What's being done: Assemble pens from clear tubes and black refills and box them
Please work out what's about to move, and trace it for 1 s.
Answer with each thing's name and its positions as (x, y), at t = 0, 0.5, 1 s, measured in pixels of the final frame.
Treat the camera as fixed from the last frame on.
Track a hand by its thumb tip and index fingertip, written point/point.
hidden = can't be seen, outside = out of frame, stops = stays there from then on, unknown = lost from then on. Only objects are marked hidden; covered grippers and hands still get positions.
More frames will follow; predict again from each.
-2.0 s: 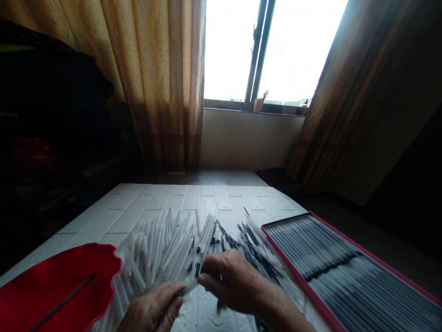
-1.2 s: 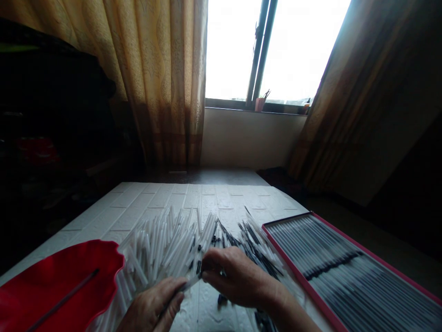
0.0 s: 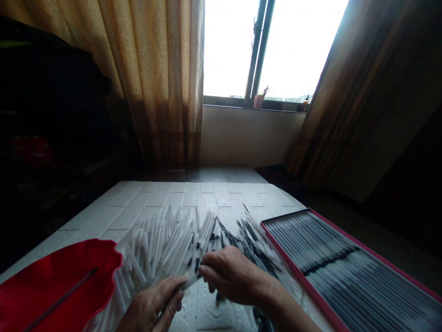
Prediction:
clear pen tube: (188, 283) (187, 283) (171, 284)
small black pen end cap: (199, 275) (199, 274) (157, 253)
left hand: (180, 296)/(192, 281) (182, 296)/(196, 283) (170, 279)/(176, 271)
right hand: (203, 269)/(215, 285) (205, 278)/(205, 282) (217, 237)/(217, 250)

